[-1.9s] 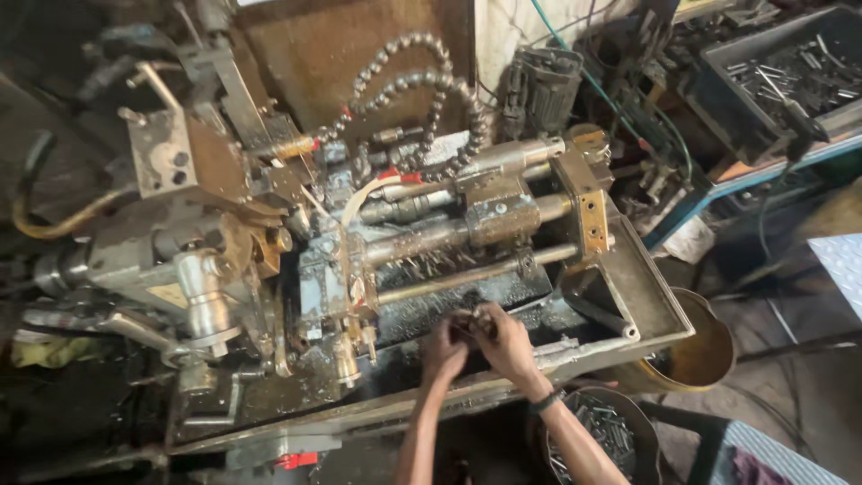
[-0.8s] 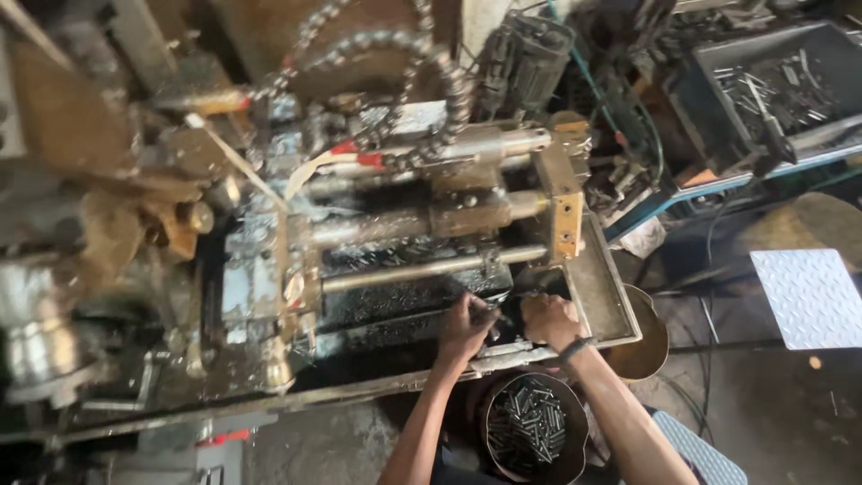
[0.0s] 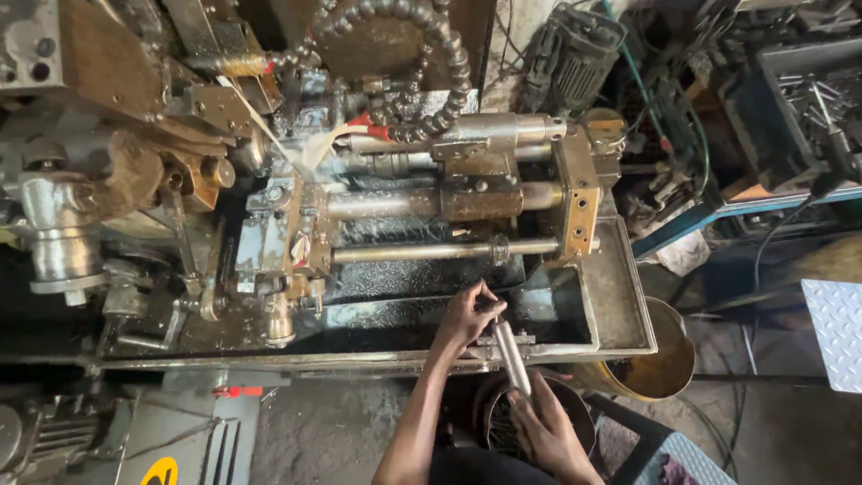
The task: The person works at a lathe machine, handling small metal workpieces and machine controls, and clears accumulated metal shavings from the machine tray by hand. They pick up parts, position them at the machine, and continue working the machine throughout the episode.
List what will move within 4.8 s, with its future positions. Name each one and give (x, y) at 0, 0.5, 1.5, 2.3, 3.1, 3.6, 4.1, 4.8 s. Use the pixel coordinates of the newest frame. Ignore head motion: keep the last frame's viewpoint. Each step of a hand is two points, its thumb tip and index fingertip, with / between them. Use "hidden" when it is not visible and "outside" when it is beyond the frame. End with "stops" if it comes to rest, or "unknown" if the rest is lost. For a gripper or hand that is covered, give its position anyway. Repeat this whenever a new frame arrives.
hammer with steel pipe handle: (512, 356) (601, 424) (550, 349) (544, 347) (591, 410) (554, 327) (571, 322) (571, 322)
small metal pin workpiece: (492, 310) (492, 317) (496, 317) (492, 314) (496, 313) (499, 309) (523, 315) hidden
left hand: (505, 305)/(492, 304) (502, 306)/(488, 306) (504, 321)/(494, 306) (503, 311)/(492, 292) (506, 306)/(492, 302) (513, 318)/(505, 305) (529, 331)/(522, 330) (329, 308)/(322, 311)
right hand: (516, 402)/(527, 378) (564, 435)/(562, 394) (543, 411)/(543, 405) (532, 404)/(537, 391) (554, 417)/(552, 391) (579, 350)/(560, 352) (594, 348)/(583, 352) (432, 306)/(435, 297)

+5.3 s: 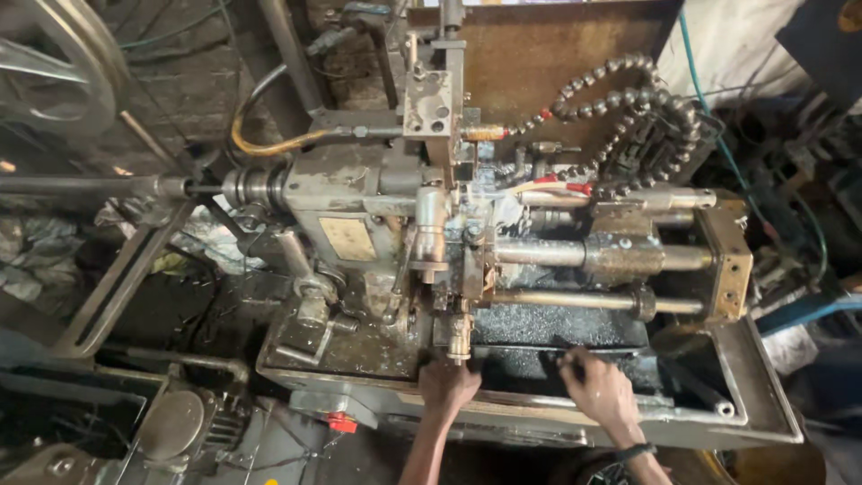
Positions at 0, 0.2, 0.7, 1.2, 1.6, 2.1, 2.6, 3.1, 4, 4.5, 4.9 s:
left hand: (473, 361)/(459, 362) (482, 366)/(477, 348) (477, 355)/(463, 346) (492, 360)/(483, 354) (495, 359)/(487, 351) (499, 358)/(489, 353) (504, 358)/(491, 354) (498, 358)/(489, 357) stops

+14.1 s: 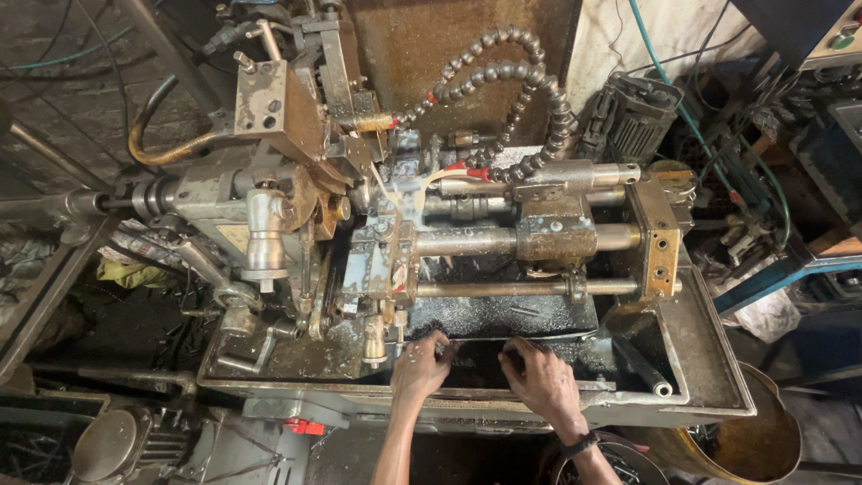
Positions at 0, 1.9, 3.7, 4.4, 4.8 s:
left hand: (456, 347)/(446, 347) (457, 355)/(451, 343) outside outside outside
right hand: (504, 356)/(511, 351) (516, 320)/(523, 307) outside outside outside

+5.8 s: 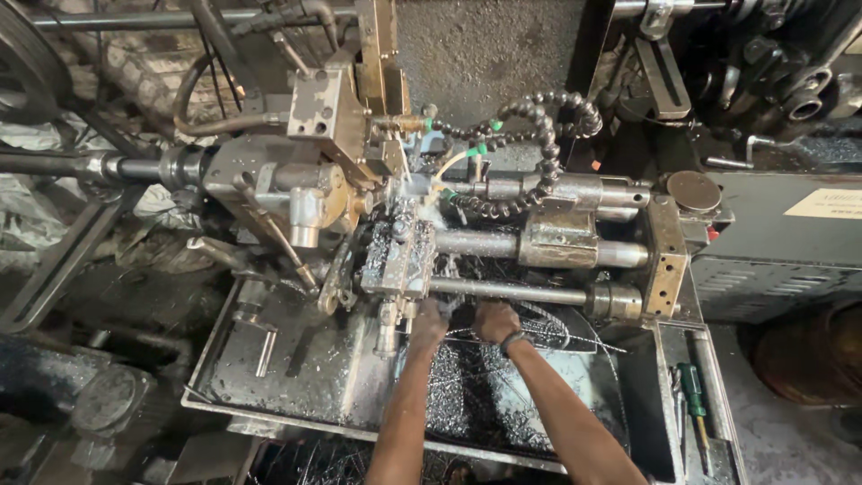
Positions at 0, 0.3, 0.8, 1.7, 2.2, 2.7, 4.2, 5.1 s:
handful of steel bushings: hidden hidden (441, 333) (443, 371) (497, 341) (631, 424) hidden hidden
clump of metal shavings: (461, 361) (461, 361) (461, 361) (461, 361) (461, 361) (461, 361) (485, 344) (482, 405)
left hand: (452, 299)/(440, 289) (440, 285)/(420, 282) (418, 312)/(442, 307) (426, 349)/(425, 341) (482, 323)/(488, 317) (609, 401)/(628, 379) (467, 299)/(454, 286) (450, 401)/(448, 393)
right hand: (472, 312)/(476, 313) (459, 322)/(467, 305) (443, 323)/(443, 313) (458, 259)/(461, 255) (495, 320)/(497, 307) (676, 418)/(654, 385) (507, 309)/(529, 314) (532, 412)/(516, 390)

